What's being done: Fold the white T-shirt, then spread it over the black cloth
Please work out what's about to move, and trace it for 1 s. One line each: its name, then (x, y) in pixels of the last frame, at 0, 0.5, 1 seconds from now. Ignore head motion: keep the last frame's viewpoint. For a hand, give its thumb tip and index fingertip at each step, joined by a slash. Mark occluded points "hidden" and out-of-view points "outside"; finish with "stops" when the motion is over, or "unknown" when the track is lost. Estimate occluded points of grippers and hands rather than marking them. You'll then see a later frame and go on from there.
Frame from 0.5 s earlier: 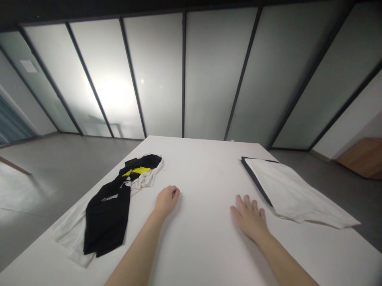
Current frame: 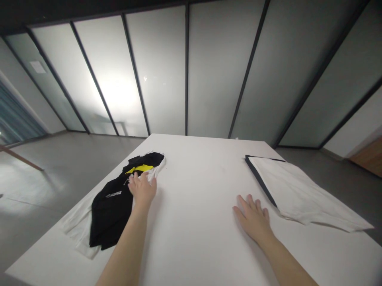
left hand: (152, 180)/(147, 175) (140, 183)/(131, 183) (141, 178)/(129, 171)

